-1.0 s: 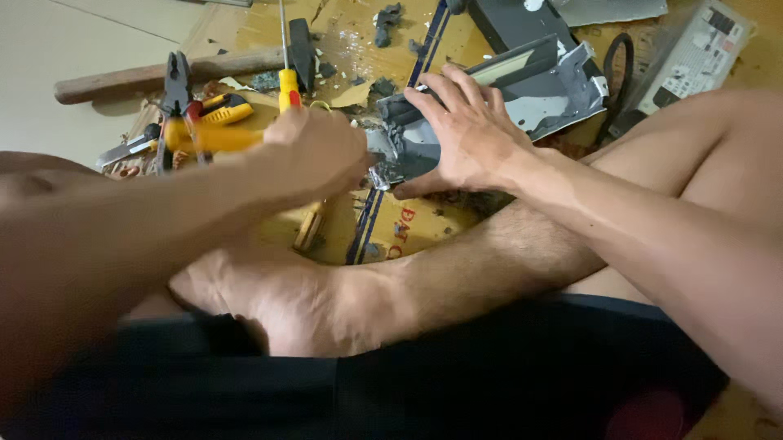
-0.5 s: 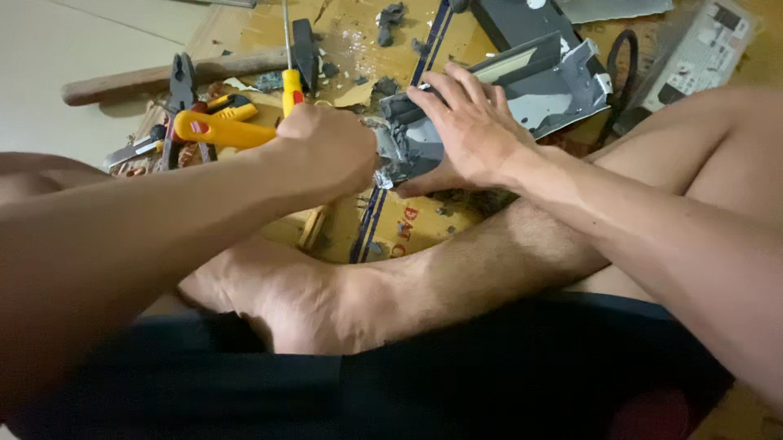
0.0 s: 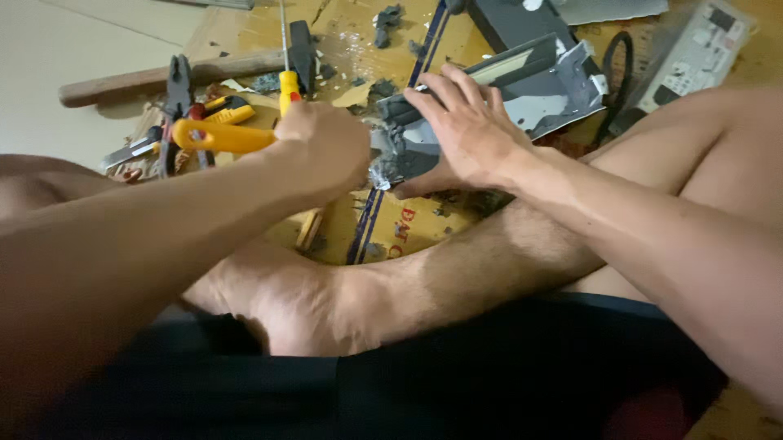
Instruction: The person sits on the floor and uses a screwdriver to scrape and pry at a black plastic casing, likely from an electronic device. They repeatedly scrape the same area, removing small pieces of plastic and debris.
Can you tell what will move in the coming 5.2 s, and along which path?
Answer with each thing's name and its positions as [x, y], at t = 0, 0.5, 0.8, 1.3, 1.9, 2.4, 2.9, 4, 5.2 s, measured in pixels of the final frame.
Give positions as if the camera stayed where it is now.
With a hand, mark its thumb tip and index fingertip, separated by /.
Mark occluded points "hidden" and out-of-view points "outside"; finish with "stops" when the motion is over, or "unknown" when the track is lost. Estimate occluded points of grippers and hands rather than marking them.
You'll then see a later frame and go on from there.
yellow-handled scraping tool: [259, 141] [269, 143] [254, 191] [243, 189] [250, 209] [246, 206] [242, 200] [236, 174] [232, 175]
broken gray device casing: [492, 109] [492, 108] [490, 107] [482, 110] [478, 107] [479, 107] [480, 103] [476, 88] [479, 90]
left hand: [344, 166]/[338, 154] [348, 177]/[347, 175] [329, 191]/[330, 193] [346, 158]/[323, 182] [349, 186]/[342, 199] [343, 177]/[325, 191] [308, 178]/[317, 171] [354, 140]/[323, 157] [351, 144]/[319, 164]
right hand: [465, 133]/[406, 91] [451, 130]/[407, 95] [406, 196]/[407, 89] [406, 184]/[408, 82] [400, 184]/[405, 80] [401, 185]/[406, 79] [396, 173]/[408, 78] [391, 151]/[399, 81] [388, 154]/[402, 81]

